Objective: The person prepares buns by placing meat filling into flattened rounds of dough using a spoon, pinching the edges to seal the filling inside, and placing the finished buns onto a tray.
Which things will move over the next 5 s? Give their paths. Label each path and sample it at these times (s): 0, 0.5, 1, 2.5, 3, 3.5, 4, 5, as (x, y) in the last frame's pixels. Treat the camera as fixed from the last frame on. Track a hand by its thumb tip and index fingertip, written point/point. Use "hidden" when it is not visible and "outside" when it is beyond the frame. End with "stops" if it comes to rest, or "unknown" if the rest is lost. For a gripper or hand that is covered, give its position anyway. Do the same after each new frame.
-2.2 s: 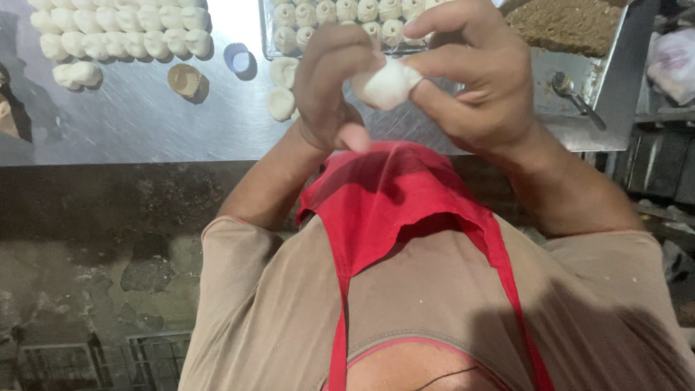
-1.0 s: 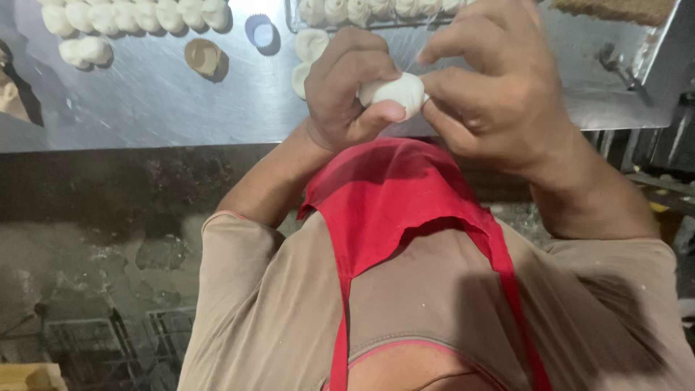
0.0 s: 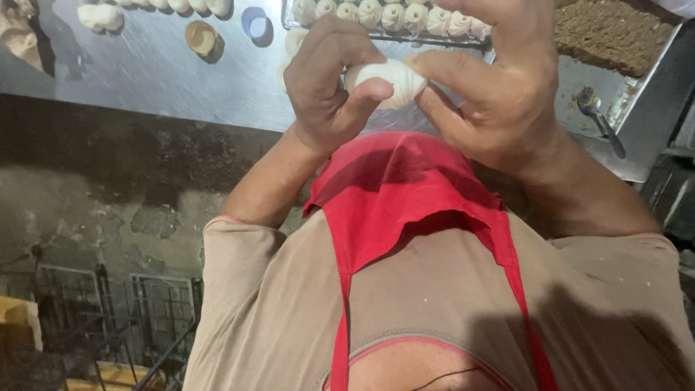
pleated white bun: (388, 84) (370, 93) (361, 88) (371, 38) (378, 83) (376, 65) (376, 67) (398, 62)
stack of white paper liners: (255, 22) (255, 22) (255, 22) (255, 22) (351, 81) (338, 51) (299, 17) (299, 17)
left hand: (393, 90)/(373, 52) (375, 92)/(362, 65) (355, 107)/(347, 64) (311, 79)/(316, 67) (358, 51)/(386, 55) (330, 35)/(336, 19) (356, 42)/(366, 45) (378, 37)/(398, 45)
right hand: (423, 80)/(419, 64) (400, 90)/(392, 65) (377, 92)/(373, 77) (388, 36)/(386, 30) (388, 81)/(387, 70) (391, 69)/(392, 60) (390, 71)/(386, 51) (411, 55)/(403, 42)

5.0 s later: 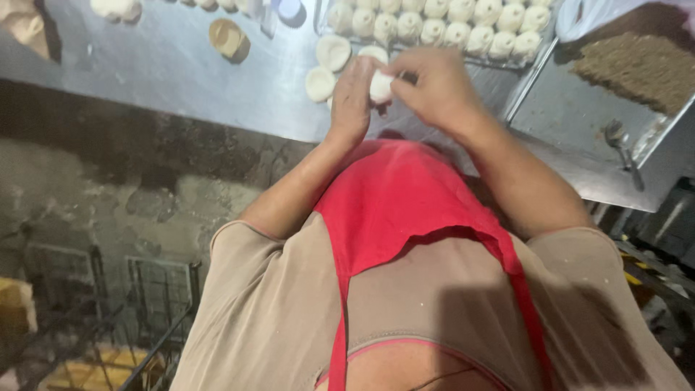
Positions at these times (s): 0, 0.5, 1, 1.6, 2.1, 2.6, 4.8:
pleated white bun: (381, 86) (377, 80) (379, 47) outside hidden hidden hidden
flattened dough round / bun: (320, 84) (320, 84) (320, 84) (320, 84) (320, 84) (334, 56) (317, 96)
left hand: (363, 60)/(382, 68) (371, 53)/(385, 67) (374, 21)/(394, 38) (355, 6)/outside (295, 79)/(301, 71) (337, 87)/(332, 73) (290, 50)/(291, 46)
right hand: (392, 81)/(386, 68) (380, 73)/(382, 73) (384, 46)/(378, 40) (380, 6)/outside unknown

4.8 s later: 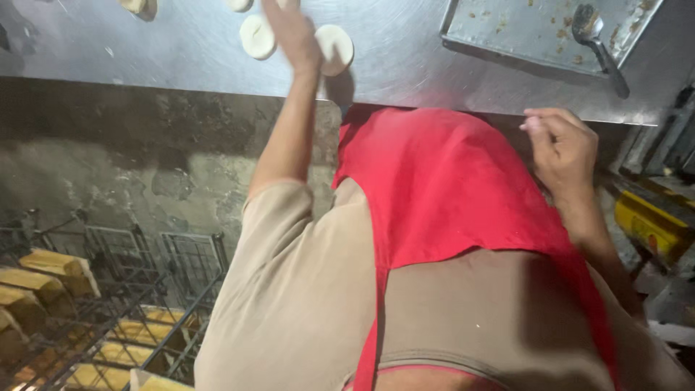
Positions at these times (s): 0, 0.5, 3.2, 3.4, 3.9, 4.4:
flattened dough round / bun: (332, 50) (346, 44) (400, 39) (402, 34) (452, 23) (507, 50)
metal spoon: (598, 47) (598, 47) hidden outside (567, 7) (571, 52)
portion of brown meat filling: hidden hidden hidden hidden outside (528, 43)
left hand: outside (372, 95)/(354, 47) (397, 34)/(405, 17) (398, 27)/(407, 11) outside (529, 37)/(528, 31)
right hand: (533, 114)/(528, 120) (534, 111)/(528, 112) outside outside (569, 28)/(565, 6) (584, 74)/(577, 59)

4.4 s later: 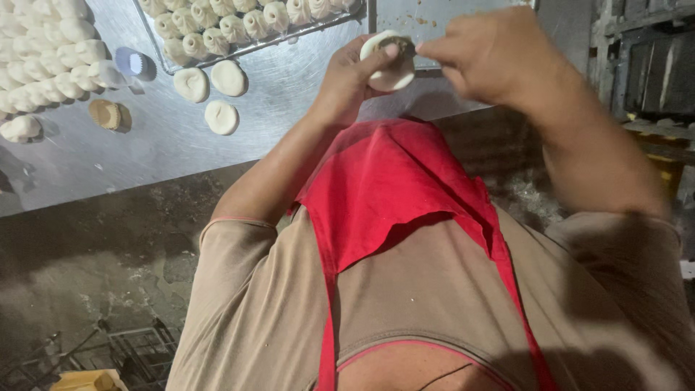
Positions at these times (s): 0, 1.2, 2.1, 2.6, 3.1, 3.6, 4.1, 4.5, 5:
flattened dough round / bun: (388, 61) (384, 59) (389, 57) (381, 59) (368, 52) (374, 41) (377, 45) (375, 48) (373, 52)
metal spoon: (416, 50) (544, 48) stops
portion of brown meat filling: (392, 52) (383, 58) (384, 54) (376, 58) hidden hidden hidden hidden hidden
left hand: (391, 47)/(398, 41) (377, 69)/(384, 29) (390, 61)/(394, 15) (379, 68)/(380, 11) (364, 61)/(354, 19) (373, 54)/outside (369, 53)/outside (371, 51)/outside (365, 48)/outside
right hand: (444, 62)/(431, 53) (416, 89)/(413, 44) (423, 64)/(427, 49) (414, 56)/(412, 35) (399, 53)/(386, 28) (395, 49)/(383, 31) (400, 52)/(392, 25) (394, 52)/(393, 38) (389, 54)/(392, 40)

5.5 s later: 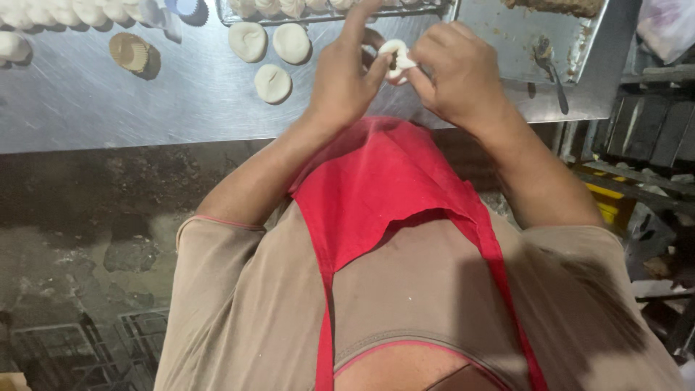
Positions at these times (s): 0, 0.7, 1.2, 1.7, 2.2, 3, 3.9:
flattened dough round / bun: (395, 61) (397, 32) (376, 47) (377, 52) (371, 57) (371, 63) (358, 85)
left hand: (387, 55)/(378, 2) (386, 32)/(383, 9) (346, 27)/(362, 27) (359, 38)/(366, 34) (357, 29)/(360, 32) (389, 65)/(366, 37) (391, 67)/(362, 48)
right hand: (410, 64)/(417, 54) (414, 38)/(411, 24) (399, 53)/(396, 24) (404, 55)/(399, 33) (397, 59)/(394, 53) (394, 66)/(386, 52) (385, 81)/(377, 55)

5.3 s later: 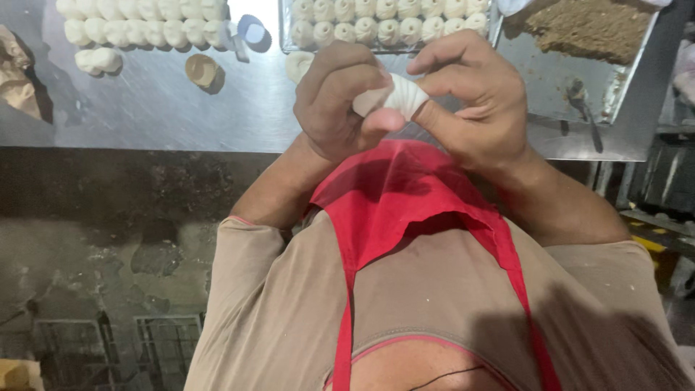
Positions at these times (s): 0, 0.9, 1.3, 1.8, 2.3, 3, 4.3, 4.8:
flattened dough round / bun: (393, 98) (374, 100) (326, 109) (326, 109) (389, 117) (326, 100) (388, 98) (382, 111)
left hand: (409, 123)/(381, 72) (393, 126)/(365, 91) (301, 96)/(318, 83) (308, 88)/(323, 94) (298, 79)/(296, 83) (317, 99)/(313, 102) (369, 74)/(389, 81) (374, 83)/(394, 91)
right hand: (407, 104)/(411, 94) (383, 101)/(380, 82) (346, 108)/(337, 91) (335, 103)/(324, 93) (396, 115)/(394, 104) (338, 97)/(335, 90) (395, 101)/(389, 84) (395, 114)/(396, 110)

